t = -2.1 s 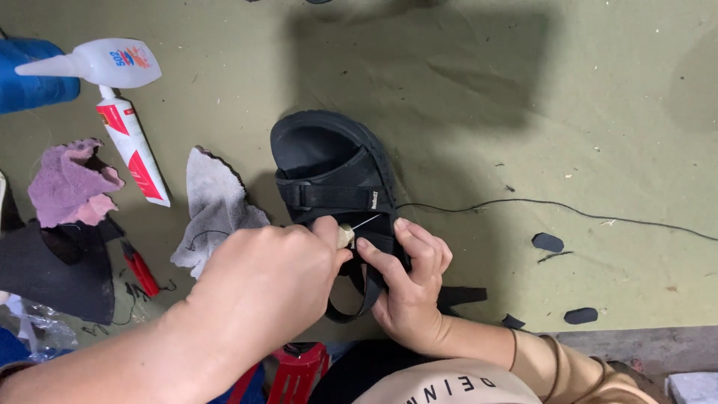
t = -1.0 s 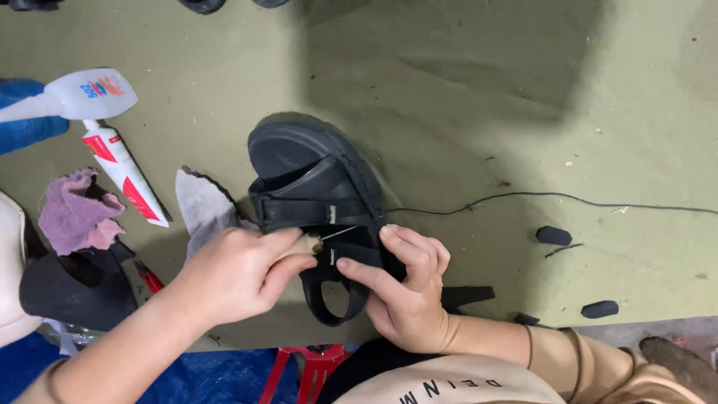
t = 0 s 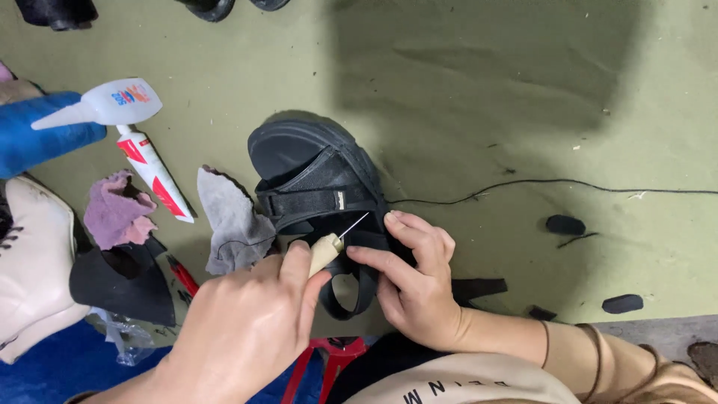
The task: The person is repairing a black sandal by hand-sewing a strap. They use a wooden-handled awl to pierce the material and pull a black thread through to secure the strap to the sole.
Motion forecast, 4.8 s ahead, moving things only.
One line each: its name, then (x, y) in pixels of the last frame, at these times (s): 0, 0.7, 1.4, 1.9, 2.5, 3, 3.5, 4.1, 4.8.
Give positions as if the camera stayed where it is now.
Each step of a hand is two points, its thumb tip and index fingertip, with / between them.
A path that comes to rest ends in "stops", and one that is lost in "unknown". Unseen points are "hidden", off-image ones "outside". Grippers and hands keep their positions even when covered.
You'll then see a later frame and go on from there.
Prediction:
black sandal: (325, 208) (329, 207) (330, 207) (328, 205) (297, 275) (292, 288) (307, 281) (285, 222) (278, 219)
wooden-handled awl: (325, 250) (330, 241) (333, 236) (335, 234) (298, 298) (299, 298) (268, 302) (272, 248) (271, 245)
long black thread: (550, 181) (550, 181) (550, 181) (550, 181) (550, 181) (550, 181) (550, 181) (483, 66) (369, 110)
left hand: (322, 277)/(295, 267) (330, 262)/(301, 262) (332, 258)/(307, 258) (333, 255)/(309, 255) (301, 321)/(278, 316) (301, 313)/(283, 315) (269, 322)/(274, 307) (275, 264)/(278, 244) (272, 261)/(277, 241)
right hand: (397, 262)/(355, 252) (399, 259)/(357, 246) (397, 259)/(357, 246) (397, 257)/(356, 245) (365, 305)/(330, 306) (350, 309)/(320, 310) (382, 330)/(379, 268) (371, 302)/(381, 290) (221, 216)/(190, 202)

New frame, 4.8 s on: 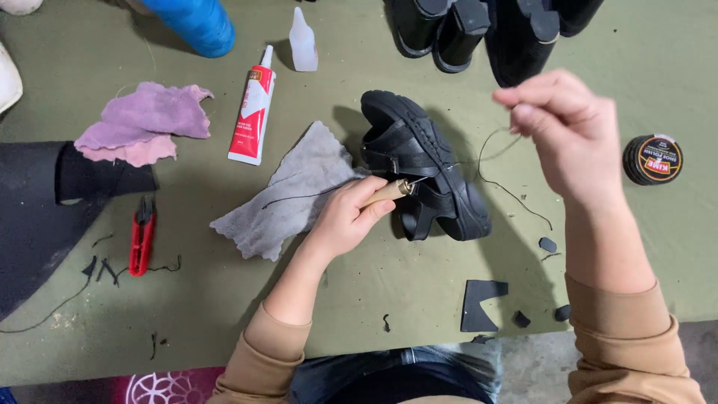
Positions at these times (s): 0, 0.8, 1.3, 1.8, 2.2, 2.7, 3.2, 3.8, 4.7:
black sandal: (426, 166) (423, 163) (423, 161) (422, 161) (424, 159) (419, 155) (416, 157) (413, 159) (411, 164)
wooden-handled awl: (389, 192) (391, 191) (392, 191) (391, 188) (395, 185) (404, 185) (409, 191) (408, 194) (405, 203)
long black thread: (494, 135) (484, 159) (489, 177) (473, 151) (489, 141) (531, 213) stops
left hand: (390, 202)/(387, 194) (392, 202)/(386, 193) (391, 201)/(385, 194) (390, 200)/(379, 199) (396, 195)/(388, 192) (406, 197)/(393, 192) (411, 214)/(387, 207) (402, 202)/(398, 220) (401, 212)/(397, 231)
right hand: (514, 109)/(505, 94) (475, 150)/(484, 132) (465, 163)/(468, 161) (468, 170)/(461, 169) (482, 168)/(467, 164) (439, 179)/(468, 168) (446, 170)/(467, 167) (442, 169)/(462, 166) (439, 170)/(458, 170)

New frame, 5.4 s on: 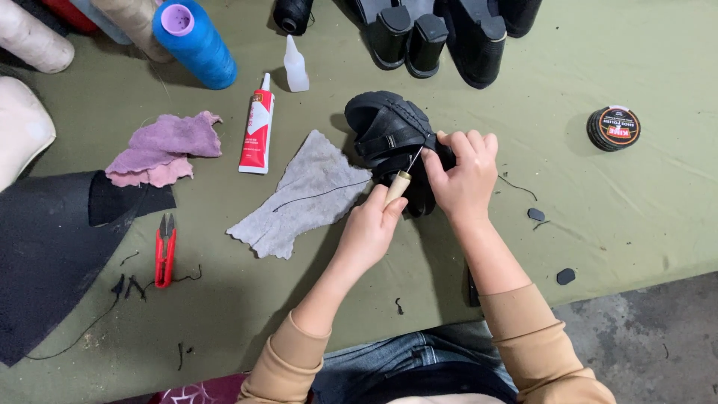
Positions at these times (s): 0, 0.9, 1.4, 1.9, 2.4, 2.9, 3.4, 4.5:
black sandal: (398, 148) (397, 148) (398, 147) (403, 147) (417, 149) (425, 150) (428, 144) (422, 145)
wooden-handled awl: (397, 187) (396, 190) (397, 192) (388, 206) (380, 205) (393, 175) (396, 161) (384, 160)
long black thread: (512, 185) (512, 185) (512, 185) (512, 185) (512, 185) (512, 185) (512, 185) (464, 151)
left hand: (404, 199)/(390, 211) (395, 199)/(395, 215) (401, 203)/(389, 214) (388, 212)/(387, 235) (384, 216)/(377, 233) (396, 182)/(377, 197) (396, 168)/(377, 184) (381, 166)/(366, 179)
right hand: (425, 149)/(440, 144) (424, 150)/(439, 143) (425, 147)/(440, 139) (432, 142)/(449, 113) (442, 153)/(463, 112) (451, 156)/(481, 112) (453, 152)/(485, 109) (444, 156)/(483, 104)

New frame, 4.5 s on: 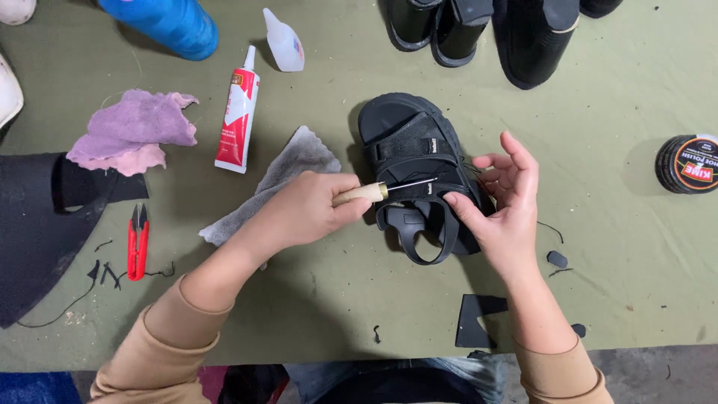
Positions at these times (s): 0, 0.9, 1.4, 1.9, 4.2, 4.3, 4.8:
black sandal: (420, 176) (416, 182) (405, 199) (395, 209) (407, 204) (415, 202) (399, 204)
wooden-handled awl: (367, 194) (340, 186) (60, 221) (379, 83) (403, 79) (408, 78) (341, 72)
long black thread: (482, 168) (473, 169) (462, 194) (502, 198) (559, 309) stops
left hand: (362, 202)/(342, 216) (329, 209)/(338, 224) (114, 227)/(134, 236) (379, 103)/(375, 106) (396, 101)/(376, 105) (403, 98)/(379, 102) (353, 88)/(331, 103)
right hand: (445, 195)/(509, 136) (438, 203)/(509, 141) (432, 218)/(518, 158) (492, 231)/(515, 210) (648, 312)/(697, 275) (565, 246)/(611, 210) (437, 215)/(433, 191)

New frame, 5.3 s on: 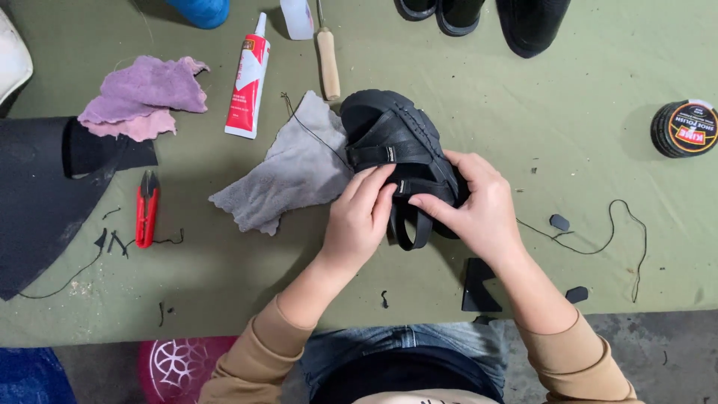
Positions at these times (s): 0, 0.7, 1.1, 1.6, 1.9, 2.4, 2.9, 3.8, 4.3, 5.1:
black sandal: (402, 164) (408, 158) (406, 162) (410, 157) (410, 157) (413, 158) (415, 153) (401, 162) (402, 159) (436, 146)
long black thread: (589, 252) (583, 246) (581, 244) (574, 240) (574, 241) (572, 241) (566, 242) (565, 229) (565, 230) (534, 170)
left hand: (392, 185)/(395, 164) (397, 184)/(402, 183) (399, 176)/(411, 187) (394, 175)/(403, 198) (394, 177)/(403, 198) (391, 181)/(400, 202) (392, 179)/(417, 184) (342, 157)/(355, 173) (342, 156)/(354, 173) (329, 155)/(345, 163)
right hand: (412, 198)/(436, 155) (424, 189)/(443, 153) (428, 187)/(441, 158) (434, 181)/(440, 162) (435, 181)/(439, 161) (435, 184)/(444, 161) (469, 150)/(458, 149) (436, 192)/(438, 184) (440, 186)/(443, 180) (647, 152)/(655, 137)

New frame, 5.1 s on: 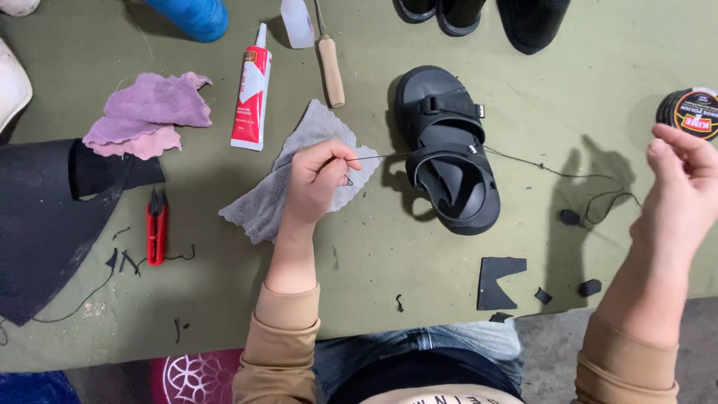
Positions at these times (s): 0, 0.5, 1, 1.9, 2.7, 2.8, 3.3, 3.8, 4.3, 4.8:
black sandal: (447, 150) (447, 151) (432, 178) (451, 184) (442, 169) stops
wooden-handled awl: (330, 67) (330, 67) (333, 64) (436, 96) (432, 198) (433, 197) (431, 194) (436, 193) (436, 194) (449, 193)
left hand: (339, 164)/(356, 171) (316, 155)/(327, 164) (355, 96)/(327, 59) (437, 120)/(429, 100) (434, 206)/(417, 202) (435, 204)/(418, 200) (427, 203)/(416, 202) (429, 201)/(420, 198) (430, 204)/(421, 197) (437, 199)/(427, 196)
right hand: (656, 145)/(665, 129) (474, 188)/(467, 162) (480, 203)/(460, 184) (458, 235)/(455, 217) (455, 223)/(456, 213) (454, 223)/(455, 213) (449, 218)/(454, 212) (450, 220)/(454, 212) (452, 220)/(454, 212) (456, 220)/(459, 212)

